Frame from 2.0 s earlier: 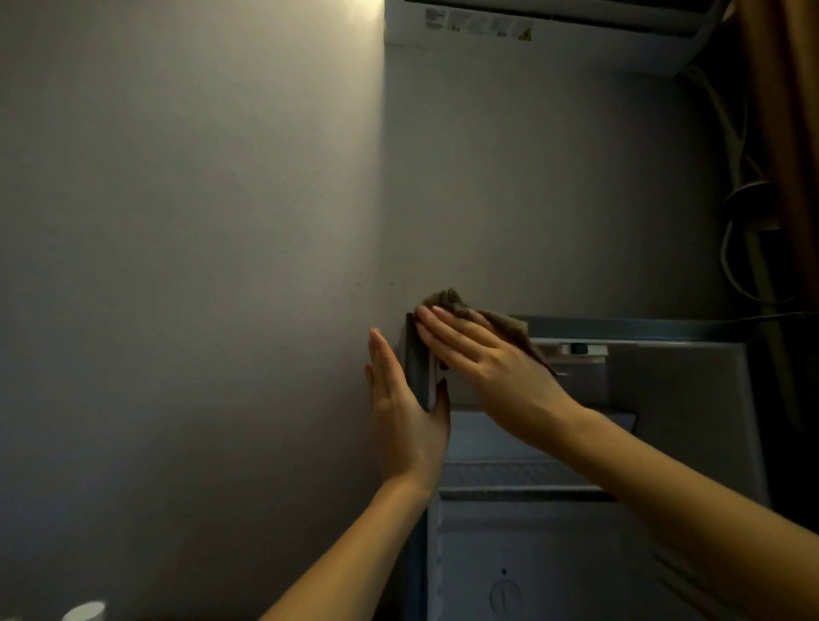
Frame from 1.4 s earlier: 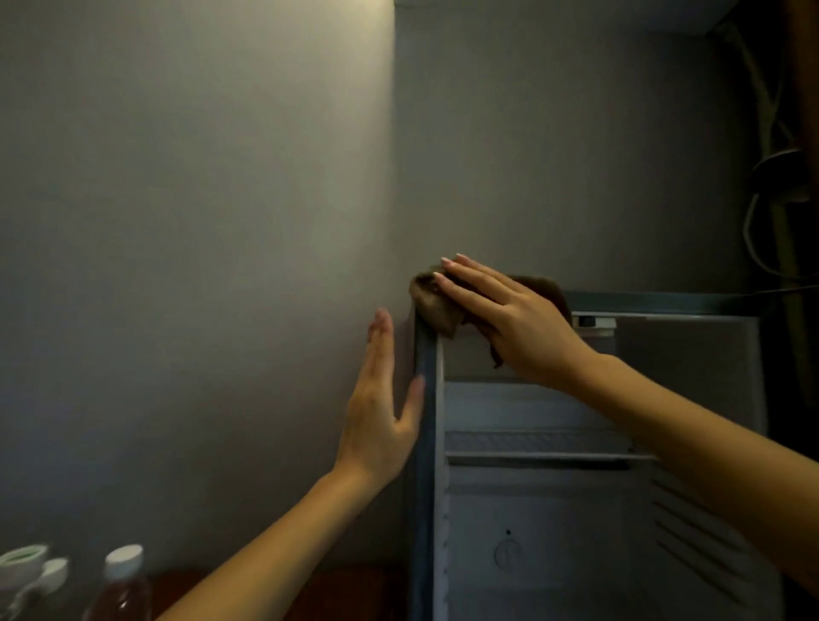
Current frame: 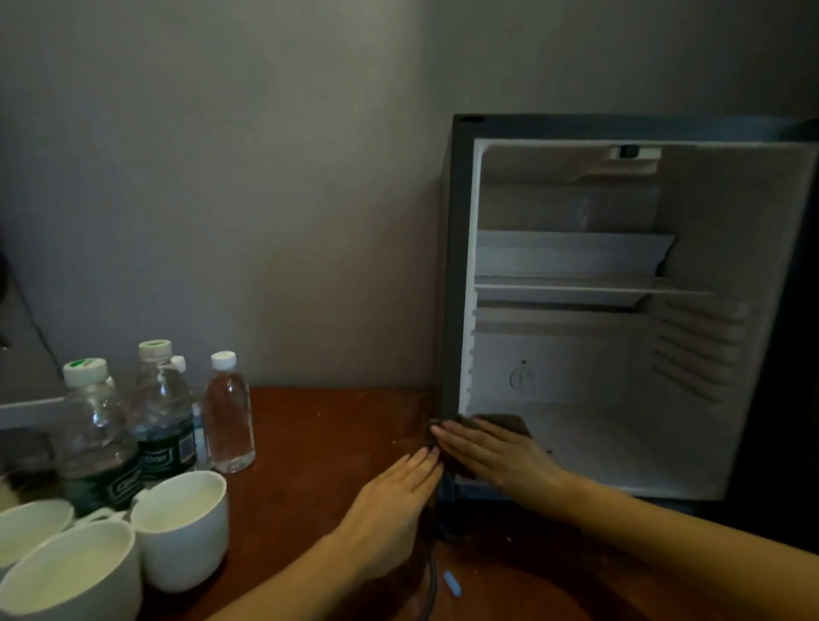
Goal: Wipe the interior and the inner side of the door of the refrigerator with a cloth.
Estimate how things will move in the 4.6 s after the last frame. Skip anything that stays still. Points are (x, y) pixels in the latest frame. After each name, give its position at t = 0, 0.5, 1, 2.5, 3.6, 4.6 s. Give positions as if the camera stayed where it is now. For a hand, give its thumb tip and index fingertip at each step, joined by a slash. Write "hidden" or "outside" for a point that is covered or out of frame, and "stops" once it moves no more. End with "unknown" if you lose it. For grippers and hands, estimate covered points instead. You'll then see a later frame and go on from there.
brown cleaning cloth: (480, 435) (470, 454) (475, 504) (473, 528) (498, 481) (556, 484)
left hand: (413, 510)/(447, 452) (415, 543)/(452, 502) (407, 552)/(451, 528) (428, 543)/(459, 529) (446, 538)/(463, 521) (444, 546)/(454, 518)
right hand: (478, 468)/(440, 423) (491, 480)/(446, 466) (467, 531)/(429, 493) (481, 534)/(442, 511) (503, 517)/(472, 506) (597, 519)/(537, 508)

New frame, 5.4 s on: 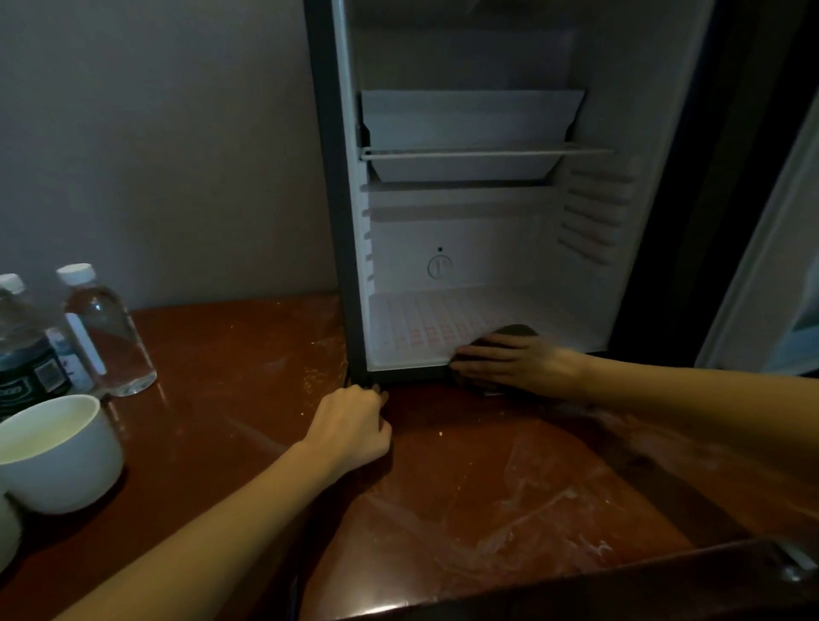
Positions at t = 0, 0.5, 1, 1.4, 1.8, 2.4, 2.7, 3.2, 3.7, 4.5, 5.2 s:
brown cleaning cloth: (499, 352) (551, 358) (538, 393) (511, 353) (578, 345) (606, 340) (620, 307) (485, 355) (459, 374) (504, 389) (655, 400)
left hand: (389, 407)/(393, 380) (400, 403)/(402, 380) (419, 378)/(442, 338) (415, 381)/(447, 346) (415, 383)/(442, 339) (420, 385)/(444, 337) (417, 387)/(443, 339) (430, 392)/(442, 374) (420, 388)/(446, 345) (416, 388)/(442, 341) (477, 371)/(503, 327)
right hand: (515, 363)/(464, 362) (556, 394)/(516, 369) (537, 392)/(542, 370) (510, 350)/(520, 365) (568, 347)/(601, 357) (588, 348)/(612, 336) (598, 321)/(625, 308) (459, 350)/(489, 351) (464, 397)/(467, 343) (488, 407)/(496, 388) (604, 374)/(596, 373)

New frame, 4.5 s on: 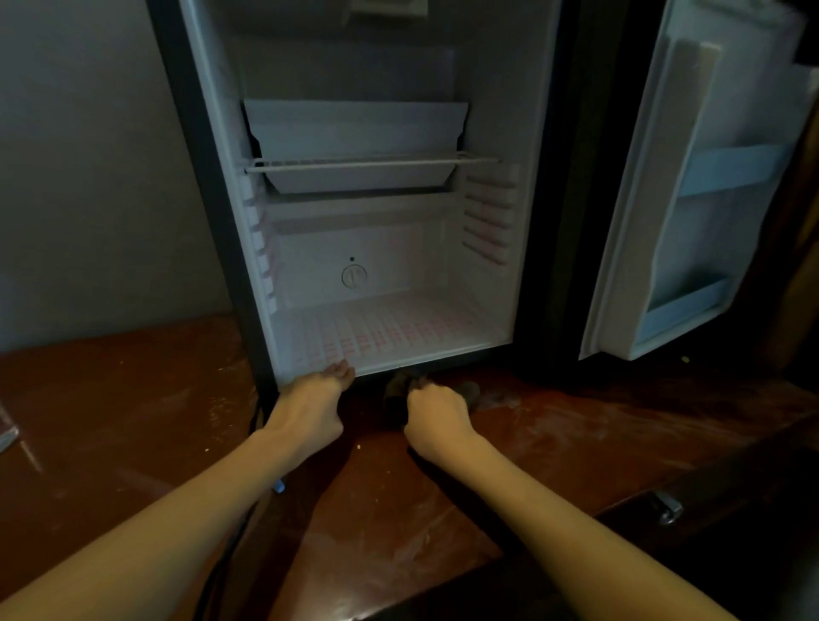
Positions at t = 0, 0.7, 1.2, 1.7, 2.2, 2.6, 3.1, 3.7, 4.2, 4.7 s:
brown cleaning cloth: (420, 392) (554, 383) (516, 308) (551, 83) (563, 4) outside outside outside (236, 98) (301, 360)
left hand: (331, 403)/(355, 351) (393, 377)/(414, 331) (448, 300)/(465, 252) (428, 141)/(451, 45) (368, 51)/outside (331, 60)/outside (326, 57)/outside (220, 41)/outside (167, 151)/(134, 41) (218, 391)/(233, 329)
right hand: (405, 412)/(412, 391) (510, 364)/(504, 365) (510, 317)/(514, 313) (531, 122)/(564, 82) (554, 40)/outside (395, 10)/outside (529, 44)/outside outside (229, 145)/(165, 83) (294, 396)/(239, 356)

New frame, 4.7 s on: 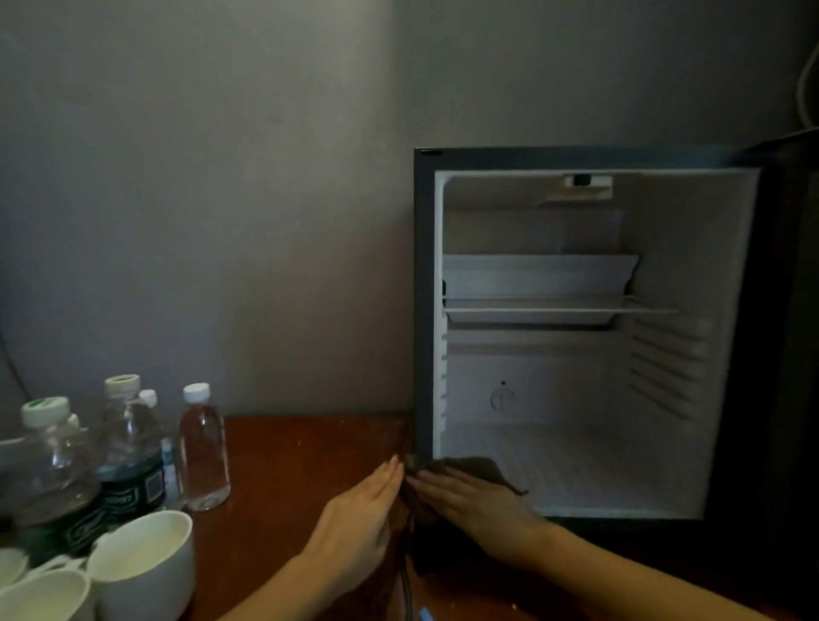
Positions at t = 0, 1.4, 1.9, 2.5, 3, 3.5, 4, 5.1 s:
brown cleaning cloth: (461, 487) (675, 527) (577, 529) (459, 491) (474, 483) (461, 462) (464, 436) (538, 459)
left hand: (389, 502)/(410, 444) (467, 546)/(479, 489) (456, 561)/(466, 496) (411, 548)/(438, 507) (449, 512)/(458, 487) (445, 530)/(457, 510) (459, 551)/(471, 512) (462, 524)/(477, 484)
right hand: (447, 523)/(409, 470) (718, 562)/(654, 509) (551, 472)/(535, 491) (467, 480)/(454, 472) (472, 474)/(460, 460) (456, 461)/(447, 456) (460, 435)/(455, 432) (534, 453)/(518, 439)

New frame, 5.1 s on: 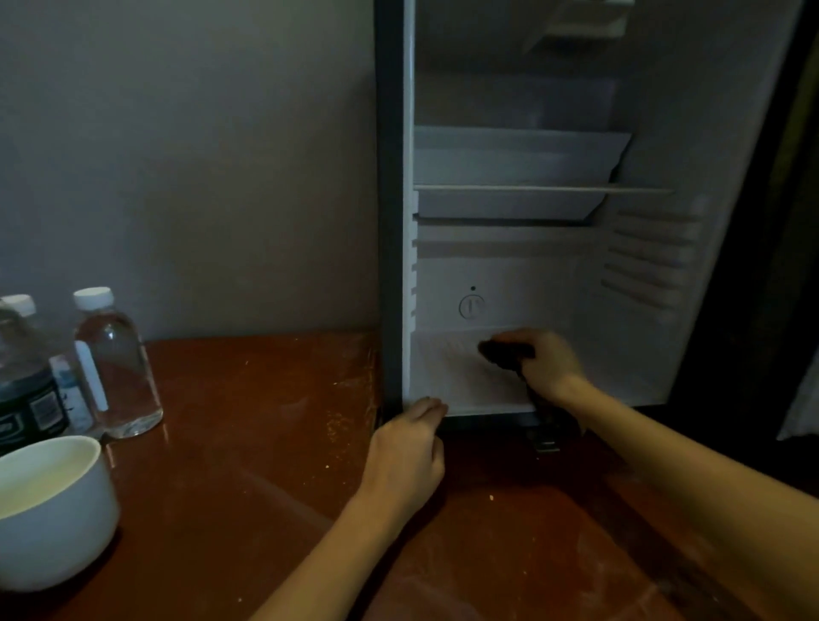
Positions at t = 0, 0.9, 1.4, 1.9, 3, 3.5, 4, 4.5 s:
brown cleaning cloth: (512, 359) (445, 365) (500, 383) (490, 379) (477, 356) (533, 352) (495, 363) (440, 343)
left hand: (435, 425)/(451, 384) (441, 477)/(449, 428) (441, 490)/(456, 421) (457, 429)/(464, 379) (459, 408)/(459, 403) (462, 395)/(466, 367) (461, 409)/(463, 387) (455, 417)/(467, 410)
right hand: (508, 353)/(491, 340) (453, 363)/(424, 359) (516, 385)/(479, 376) (505, 383)/(471, 374) (489, 355)/(462, 350) (529, 326)/(514, 290) (509, 362)/(504, 352) (455, 344)/(431, 337)

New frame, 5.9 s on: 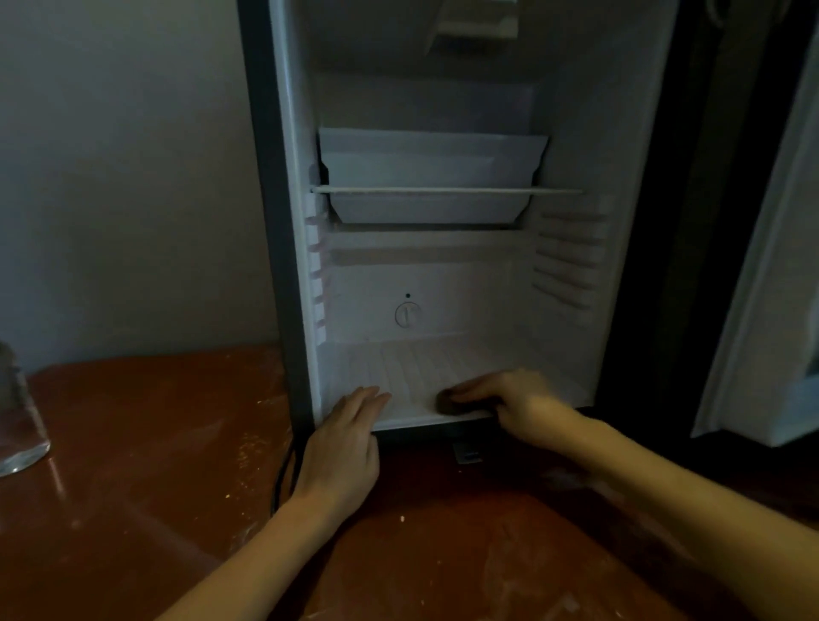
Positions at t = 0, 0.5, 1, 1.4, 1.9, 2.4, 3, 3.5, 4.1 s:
brown cleaning cloth: (467, 403) (498, 403) (458, 338) (443, 412) (389, 344) (431, 395) (395, 395) (367, 345) (482, 339)
left hand: (370, 423)/(389, 383) (404, 392)/(401, 361) (392, 394)/(384, 375) (387, 386)/(365, 352) (391, 403)/(364, 375) (392, 410)/(360, 358) (386, 442)/(363, 379) (389, 402)/(380, 425) (387, 395)/(385, 401)
right hand: (488, 398)/(452, 387) (520, 401)/(486, 400) (449, 342)/(443, 338) (462, 408)/(427, 406) (400, 347)/(382, 343) (452, 389)/(412, 391) (414, 392)/(376, 388) (362, 345)/(356, 341) (477, 338)/(466, 334)

